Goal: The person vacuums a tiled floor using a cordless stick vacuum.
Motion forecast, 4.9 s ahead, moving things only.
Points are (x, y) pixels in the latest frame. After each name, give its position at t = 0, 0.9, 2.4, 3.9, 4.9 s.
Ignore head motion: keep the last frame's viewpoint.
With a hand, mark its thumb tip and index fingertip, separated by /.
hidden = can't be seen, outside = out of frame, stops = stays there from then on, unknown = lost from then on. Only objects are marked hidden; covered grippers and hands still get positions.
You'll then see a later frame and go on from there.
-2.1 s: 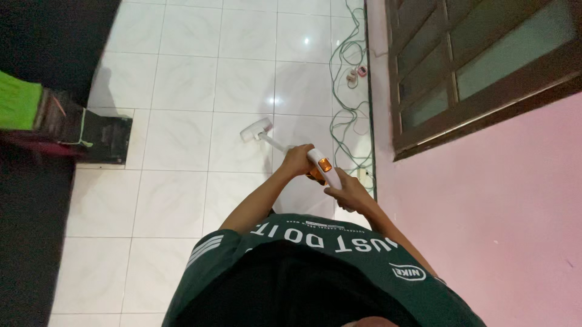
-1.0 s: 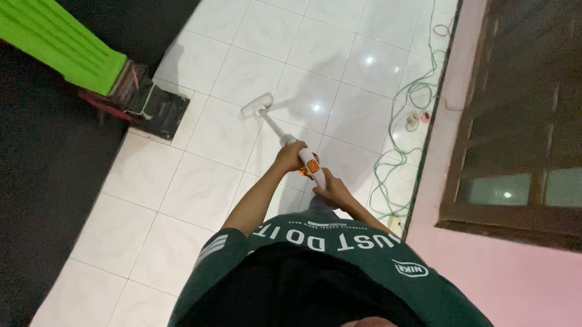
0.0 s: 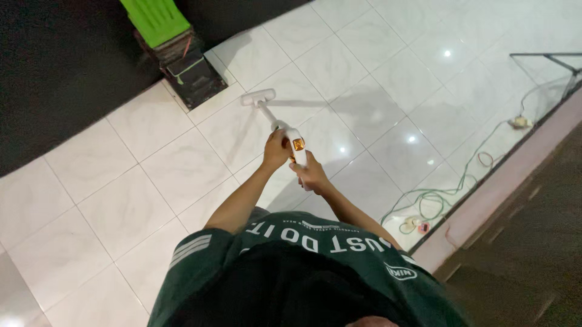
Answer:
white and orange cordless stick vacuum: (293, 136) (234, 87) (226, 4) outside outside
left hand: (290, 140)/(285, 128) (241, 117)/(235, 111) (223, 26)/(216, 20) outside outside
right hand: (291, 165)/(298, 154) (231, 88)/(228, 82) (224, 20)/(221, 14) outside outside

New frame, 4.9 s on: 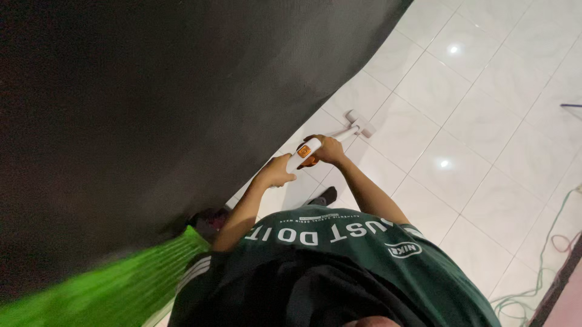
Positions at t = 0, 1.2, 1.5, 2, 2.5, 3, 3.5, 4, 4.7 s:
white and orange cordless stick vacuum: (313, 145) (386, 105) (392, 89) (402, 49) (402, 39) (388, 13) (438, 4) outside outside
left hand: (295, 177)/(294, 161) (367, 129)/(365, 114) (366, 107)/(369, 95) (376, 60)/(380, 51) (374, 55)/(380, 40) (367, 34)/(365, 26) (421, 20)/(421, 14) (446, 9)/(446, 1) outside
right hand: (306, 151)/(306, 140) (378, 116)/(378, 97) (382, 94)/(382, 83) (390, 58)/(393, 48) (396, 34)/(406, 30) (379, 14)/(383, 10) (423, 9)/(428, 6) (450, 8)/outside outside

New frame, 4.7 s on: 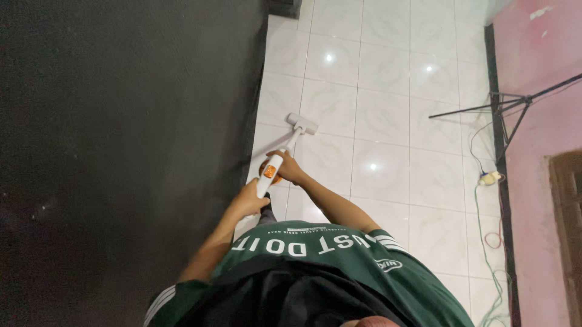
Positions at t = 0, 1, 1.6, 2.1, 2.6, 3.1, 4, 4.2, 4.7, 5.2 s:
white and orange cordless stick vacuum: (276, 163) (262, 115) (274, 99) (316, 71) (331, 58) (326, 39) (326, 3) outside outside outside
left hand: (267, 199)/(262, 186) (252, 146)/(248, 134) (266, 127)/(264, 116) (312, 97)/(307, 88) (329, 82)/(324, 73) (322, 59)/(317, 53) (315, 15)/(313, 11) outside outside outside
right hand: (268, 167)/(268, 155) (256, 122)/(252, 115) (272, 107)/(269, 99) (309, 80)/(307, 72) (320, 69)/(321, 59) (316, 50)/(316, 41) (320, 17)/(321, 10) (317, 11)/(318, 4) outside outside

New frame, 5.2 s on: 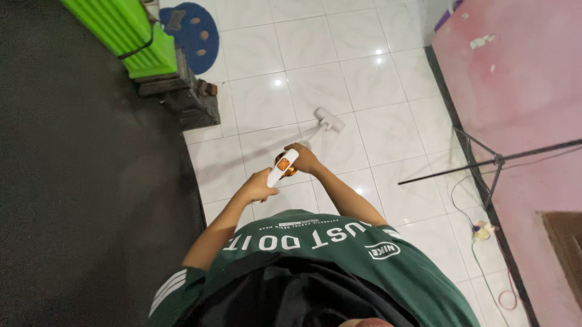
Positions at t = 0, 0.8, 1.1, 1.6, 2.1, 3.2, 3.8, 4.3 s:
white and orange cordless stick vacuum: (291, 156) (320, 112) (316, 93) (343, 75) (366, 68) (449, 43) (449, 50) (427, 74)
left hand: (277, 191)/(275, 177) (297, 134)/(299, 123) (288, 109)/(292, 99) (314, 92)/(318, 84) (340, 82)/(343, 75) (428, 55)/(431, 52) (421, 54)/(446, 53) (413, 85)/(423, 90)
right hand: (287, 161)/(285, 149) (312, 119)/(317, 110) (309, 105)/(314, 94) (334, 74)/(350, 73) (357, 62)/(368, 66) (425, 54)/(420, 62) (433, 44)/(432, 56) (413, 52)/(413, 66)

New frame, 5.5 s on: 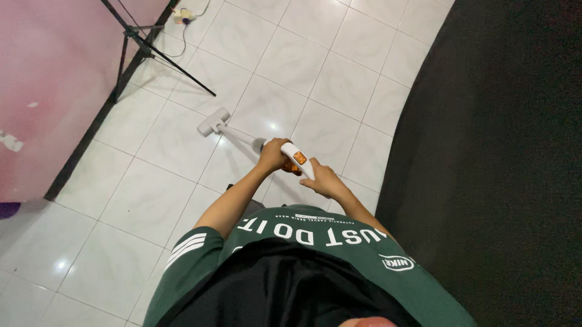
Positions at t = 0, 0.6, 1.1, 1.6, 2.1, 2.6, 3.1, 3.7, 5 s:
white and orange cordless stick vacuum: (289, 150) (301, 174) (243, 220) (206, 237) (232, 262) (302, 297) (291, 326) outside outside
left hand: (289, 153)/(291, 145) (304, 180)/(307, 170) (249, 225)/(250, 214) (217, 242)/(216, 226) (240, 260)/(241, 250) (303, 298)/(311, 288) (293, 326)/(295, 314) outside/(245, 312) outside
right hand: (302, 182)/(310, 166) (310, 210)/(320, 195) (255, 265)/(263, 244) (219, 276)/(227, 255) (244, 304)/(254, 280) outside outside outside outside

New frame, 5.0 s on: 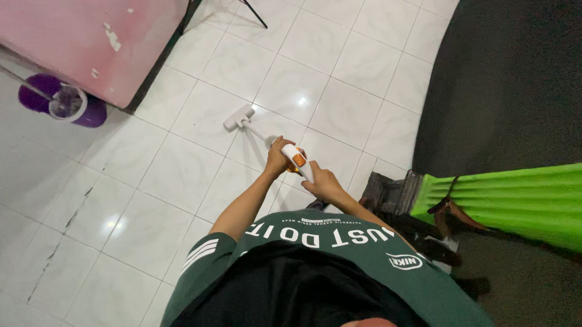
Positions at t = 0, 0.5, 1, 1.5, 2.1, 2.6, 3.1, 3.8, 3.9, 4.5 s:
white and orange cordless stick vacuum: (289, 152) (334, 118) (372, 106) (395, 116) (365, 140) (298, 154) (295, 154) (375, 144) (377, 140) (394, 123)
left hand: (296, 153)/(292, 145) (342, 123)/(338, 116) (375, 113)/(373, 108) (397, 124)/(395, 118) (372, 148)/(365, 140) (304, 160)/(303, 149) (302, 167)/(301, 150) (384, 150)/(377, 141) (386, 148)/(379, 139) (403, 133)/(396, 126)
right hand: (303, 184)/(311, 165) (340, 146)/(350, 137) (376, 133)/(386, 128) (391, 145)/(405, 138) (364, 173)/(374, 163) (304, 189)/(314, 172) (308, 188)/(312, 172) (376, 172)/(386, 167) (378, 169)/(388, 163) (390, 150)/(399, 147)

